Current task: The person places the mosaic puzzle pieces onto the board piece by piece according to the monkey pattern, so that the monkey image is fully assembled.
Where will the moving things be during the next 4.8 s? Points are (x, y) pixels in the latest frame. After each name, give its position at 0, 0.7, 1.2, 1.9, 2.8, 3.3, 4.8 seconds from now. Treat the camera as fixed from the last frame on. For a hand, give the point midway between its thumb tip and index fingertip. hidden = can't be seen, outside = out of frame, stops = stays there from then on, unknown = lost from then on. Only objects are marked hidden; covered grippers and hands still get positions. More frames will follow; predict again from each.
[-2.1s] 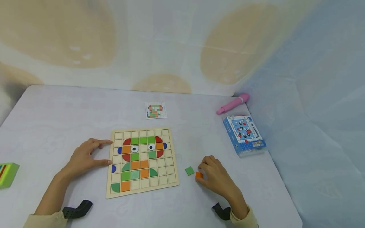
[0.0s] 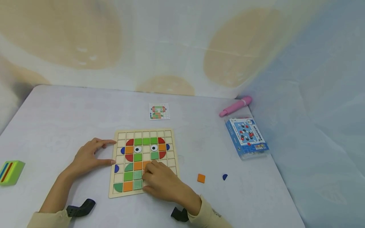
orange square tile: (201, 178) (202, 178) (193, 178) (148, 184) (147, 183) (147, 183) hidden
dark blue semicircle tile: (225, 177) (225, 177) (225, 177) (225, 177) (225, 177) (225, 177) (131, 173)
right hand: (146, 184) (200, 180) (193, 179) (149, 185) (171, 175) (229, 177) (134, 174)

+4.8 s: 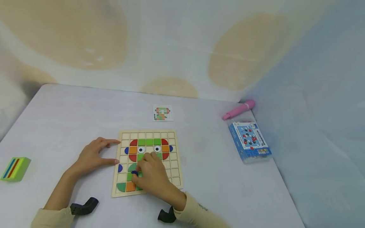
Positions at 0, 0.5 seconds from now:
dark blue semicircle tile: (135, 173) (123, 175)
right hand: (137, 175) (125, 174)

